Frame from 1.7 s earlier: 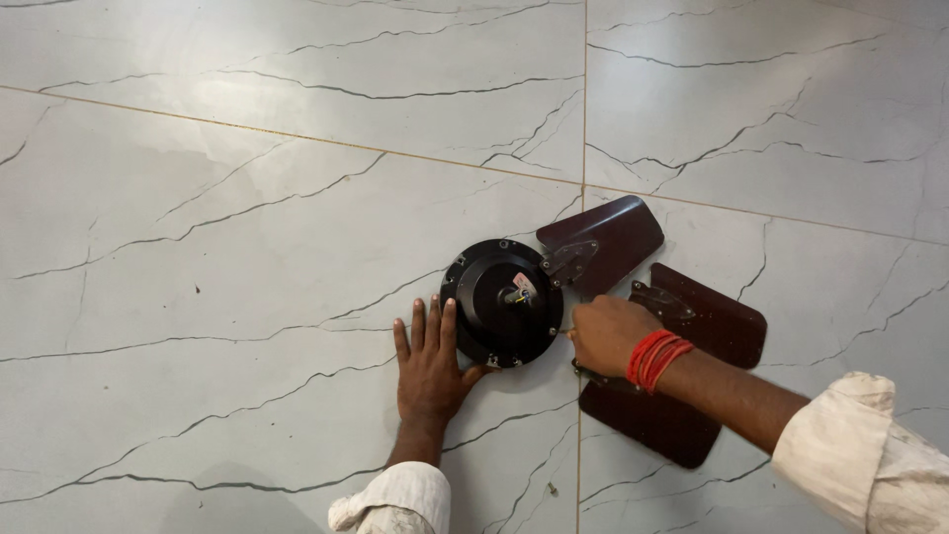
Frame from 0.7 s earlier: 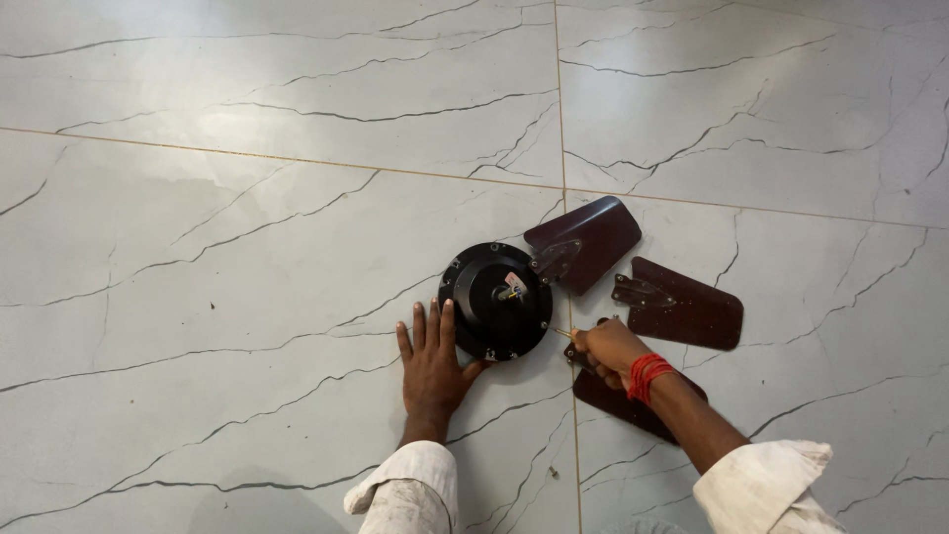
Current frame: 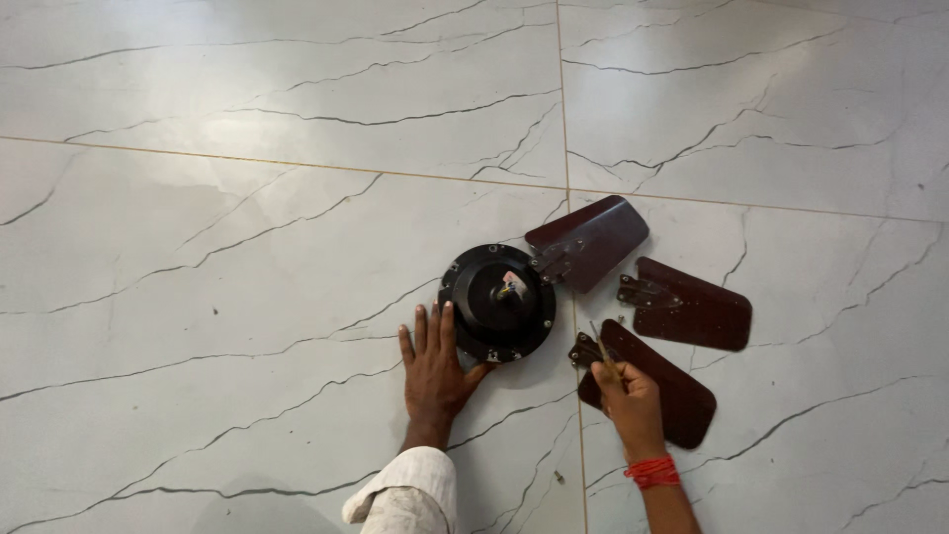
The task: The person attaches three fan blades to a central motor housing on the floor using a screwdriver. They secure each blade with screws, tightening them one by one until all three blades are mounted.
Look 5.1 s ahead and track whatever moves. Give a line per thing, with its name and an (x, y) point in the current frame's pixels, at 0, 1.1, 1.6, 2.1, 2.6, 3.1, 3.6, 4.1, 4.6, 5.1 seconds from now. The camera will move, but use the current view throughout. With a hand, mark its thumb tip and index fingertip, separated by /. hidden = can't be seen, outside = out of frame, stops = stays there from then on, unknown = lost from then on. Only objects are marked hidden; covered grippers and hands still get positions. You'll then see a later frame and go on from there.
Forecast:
dark brown fan blade: (652, 386) (665, 374) (667, 377) (669, 369) (668, 369) (671, 369) (650, 343) (621, 323) stops
yellow-handled screwdriver: (608, 360) (589, 348) (590, 349) (596, 346) (601, 346) (599, 351) (588, 358) (588, 345) (580, 346) (580, 344)
left hand: (500, 361)/(446, 303) (466, 354)/(437, 313) (449, 351)/(433, 307) (435, 354)/(440, 308) (436, 351)/(443, 312) (451, 342)/(440, 305) (476, 347)/(442, 306) (478, 353)/(444, 308) stops
right hand: (597, 365)/(598, 382) (568, 363)/(599, 371) (570, 367)/(584, 342) (576, 362)/(587, 342) (579, 361)/(589, 344) (577, 367)/(589, 351) (565, 352)/(593, 362) (562, 340)/(592, 349) stops

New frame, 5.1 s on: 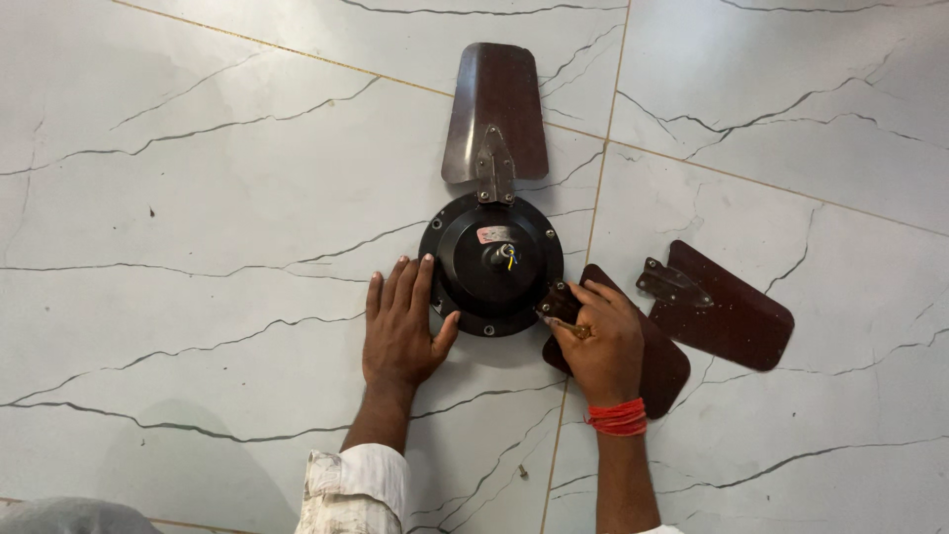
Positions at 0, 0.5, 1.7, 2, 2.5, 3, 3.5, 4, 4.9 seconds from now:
right hand: (547, 319)/(580, 333) (545, 322)/(568, 294) (547, 323)/(568, 308) (548, 324)/(581, 339) (544, 325)/(580, 340) (539, 320)/(573, 341) (539, 319)/(565, 338) (536, 314)/(558, 324) (537, 318)/(557, 321)

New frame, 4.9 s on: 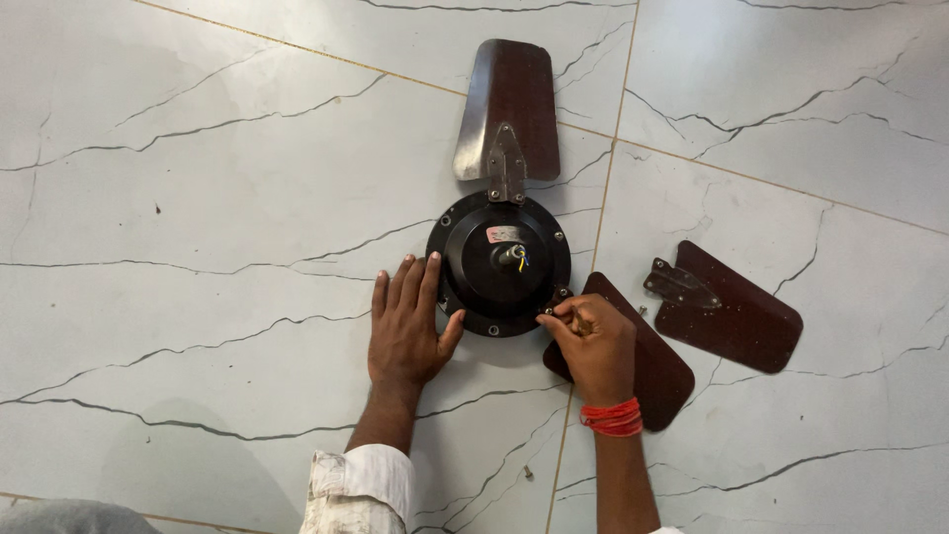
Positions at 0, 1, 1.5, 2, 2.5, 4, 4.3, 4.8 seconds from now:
right hand: (543, 316)/(563, 320) (545, 311)/(565, 317) (563, 300)/(589, 329) (558, 295)/(582, 323) (562, 301)/(588, 324) (558, 302)/(585, 328) (554, 299)/(580, 328) (565, 303)/(590, 325)

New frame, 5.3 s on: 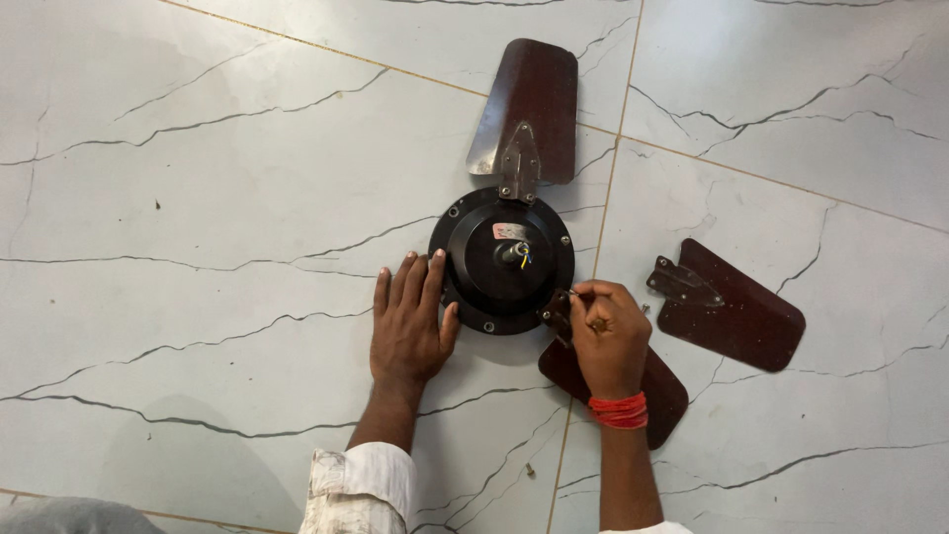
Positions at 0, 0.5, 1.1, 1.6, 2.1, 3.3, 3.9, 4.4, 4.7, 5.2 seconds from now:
yellow-handled screwdriver: (596, 323) (594, 326) (591, 326) (590, 322) (627, 305) (610, 299) (601, 300) (593, 296) (592, 302) (602, 300)
right hand: (574, 297)/(595, 326) (567, 302)/(595, 327) (564, 301)/(589, 325) (562, 298)/(589, 324) (602, 296)/(616, 305) (620, 304)/(653, 275) (598, 299)/(618, 293) (593, 298)/(610, 281) (582, 299)/(604, 287) (594, 294)/(618, 289)

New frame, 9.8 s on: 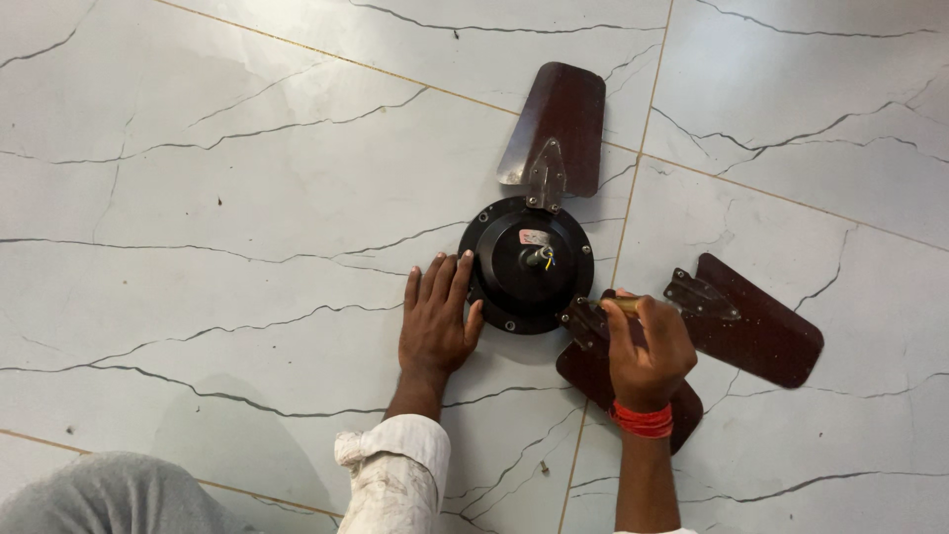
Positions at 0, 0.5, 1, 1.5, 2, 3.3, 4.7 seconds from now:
yellow-handled screwdriver: (615, 303) (614, 301) (613, 303) (612, 307) (603, 314) (597, 310) (595, 318)
right hand: (608, 298)/(627, 298) (609, 299)/(626, 295) (611, 300)/(632, 293) (605, 303)/(633, 290) (609, 310)/(627, 294) (606, 310)/(624, 287) (607, 328)/(621, 294)

